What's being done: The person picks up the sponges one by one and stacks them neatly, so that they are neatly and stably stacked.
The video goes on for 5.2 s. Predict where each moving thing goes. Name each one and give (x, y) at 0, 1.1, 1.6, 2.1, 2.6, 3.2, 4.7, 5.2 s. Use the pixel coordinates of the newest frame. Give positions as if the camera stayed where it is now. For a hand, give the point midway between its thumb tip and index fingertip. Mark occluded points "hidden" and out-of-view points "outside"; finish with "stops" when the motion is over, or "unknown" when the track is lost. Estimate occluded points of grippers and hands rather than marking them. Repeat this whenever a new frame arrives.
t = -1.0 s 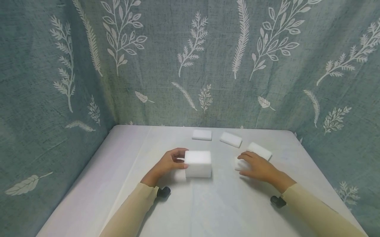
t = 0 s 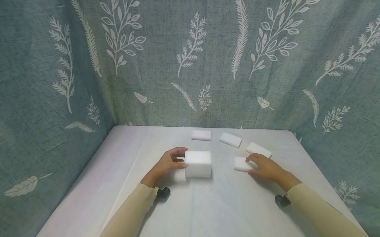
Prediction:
white rectangular sponge: (244, 164) (233, 154) (229, 150) (220, 153) (213, 154) (205, 157) (200, 158) (200, 158)
right hand: (242, 166) (230, 157) (224, 153) (216, 155) (210, 156) (203, 158) (198, 161) (197, 161)

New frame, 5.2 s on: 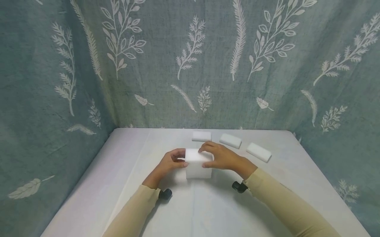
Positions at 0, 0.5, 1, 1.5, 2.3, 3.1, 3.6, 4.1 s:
right hand: (195, 159) (196, 158) (197, 158) (208, 155) (231, 152) (249, 153) stops

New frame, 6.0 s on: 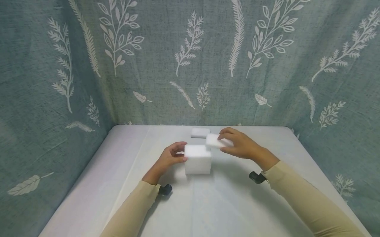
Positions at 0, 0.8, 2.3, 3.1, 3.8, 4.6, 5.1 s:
white rectangular sponge: (218, 142) (204, 146) (198, 148) stops
right hand: (214, 144) (200, 149) (193, 151) (194, 151) (194, 152) (198, 144) (214, 139)

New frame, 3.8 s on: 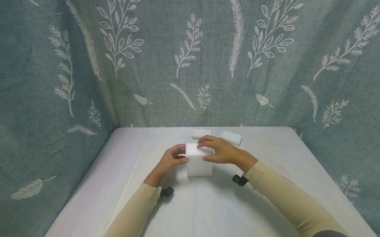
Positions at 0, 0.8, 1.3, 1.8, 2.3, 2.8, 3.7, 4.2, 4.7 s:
right hand: (195, 153) (199, 146) (215, 140) (227, 140) (231, 140) stops

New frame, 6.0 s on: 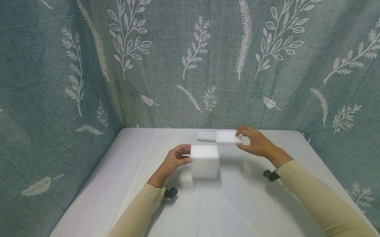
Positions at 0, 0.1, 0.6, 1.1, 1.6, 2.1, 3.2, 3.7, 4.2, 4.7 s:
white rectangular sponge: (229, 137) (228, 137) (221, 139) (213, 144) (206, 147) stops
right hand: (231, 140) (230, 140) (224, 142) (217, 147) (210, 150) (207, 152) (207, 152) (208, 152) (206, 150) (212, 140)

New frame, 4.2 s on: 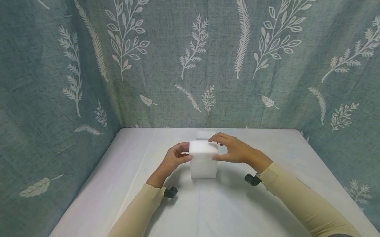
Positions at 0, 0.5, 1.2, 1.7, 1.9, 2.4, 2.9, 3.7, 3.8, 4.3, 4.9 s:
white rectangular sponge: (205, 135) (205, 135) (205, 135) (204, 135) (203, 135) (204, 135) (205, 134) (209, 134) (210, 134) (212, 132) (211, 128)
right hand: (205, 150) (211, 139) (208, 136) (208, 137) (209, 137) (207, 138) (208, 138) (212, 137) (213, 138) (216, 136) (215, 133)

